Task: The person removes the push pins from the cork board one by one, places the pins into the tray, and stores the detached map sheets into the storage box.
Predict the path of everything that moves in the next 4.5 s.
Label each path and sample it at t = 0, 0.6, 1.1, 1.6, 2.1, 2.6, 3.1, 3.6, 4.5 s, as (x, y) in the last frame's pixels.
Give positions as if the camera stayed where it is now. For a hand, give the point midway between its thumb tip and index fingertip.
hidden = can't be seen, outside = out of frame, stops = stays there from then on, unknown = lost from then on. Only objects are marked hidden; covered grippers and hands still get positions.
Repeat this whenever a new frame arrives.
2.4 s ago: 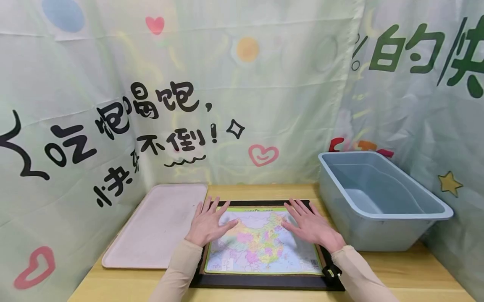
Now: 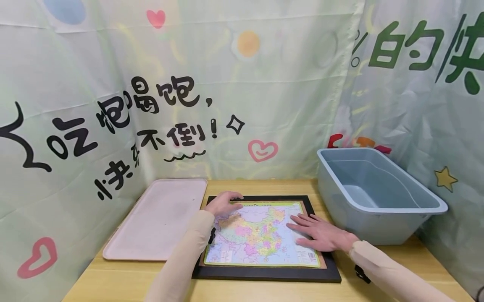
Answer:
left hand: (247, 203) (253, 204) (258, 205) stops

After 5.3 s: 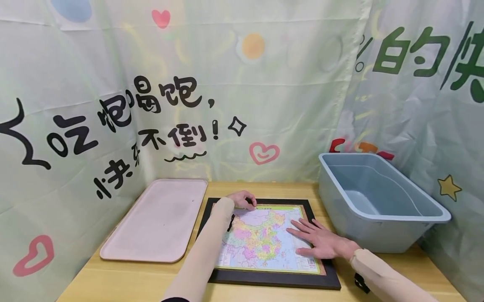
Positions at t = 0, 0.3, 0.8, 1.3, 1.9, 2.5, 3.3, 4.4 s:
small push pin: (255, 208) (254, 208) (254, 208) (254, 208) (253, 208) (250, 207) (244, 207) (235, 205)
left hand: (259, 210) (259, 210) (258, 210) (258, 210) (257, 209) (253, 209) (249, 209) (238, 207)

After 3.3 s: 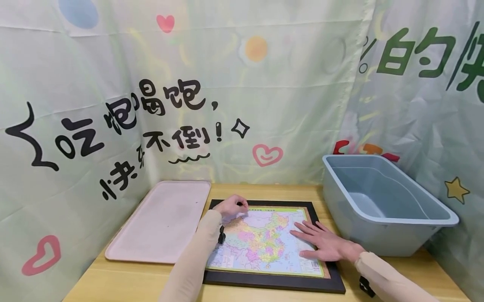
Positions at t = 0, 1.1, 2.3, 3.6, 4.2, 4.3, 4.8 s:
small push pin: (247, 209) (238, 207) (206, 204) (193, 212) (193, 212) (193, 212) hidden
left hand: (252, 211) (241, 209) (211, 204) (196, 214) (195, 213) (195, 212) (202, 211)

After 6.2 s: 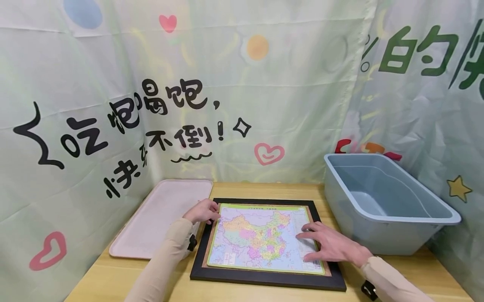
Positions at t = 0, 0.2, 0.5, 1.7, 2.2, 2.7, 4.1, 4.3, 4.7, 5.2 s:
colorful map sheet: (267, 237) (266, 236) (266, 237) (264, 236) (261, 226) (260, 209) (282, 181) (290, 178) (303, 177) (316, 178)
left hand: (224, 216) (224, 215) (225, 214) (222, 219) (220, 209) (219, 199) (236, 182) (243, 181) (255, 178) (269, 176)
right hand: (305, 250) (304, 250) (304, 250) (304, 250) (309, 234) (323, 210) (381, 218) (382, 220) stops

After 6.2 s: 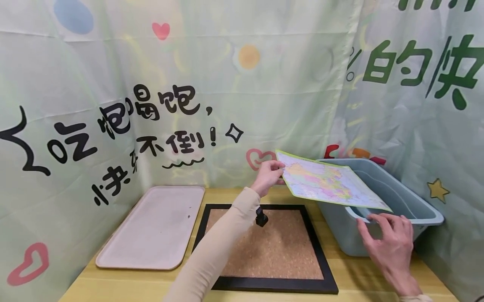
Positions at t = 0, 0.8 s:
colorful map sheet: (327, 183) (339, 188)
left hand: (289, 170) (311, 166)

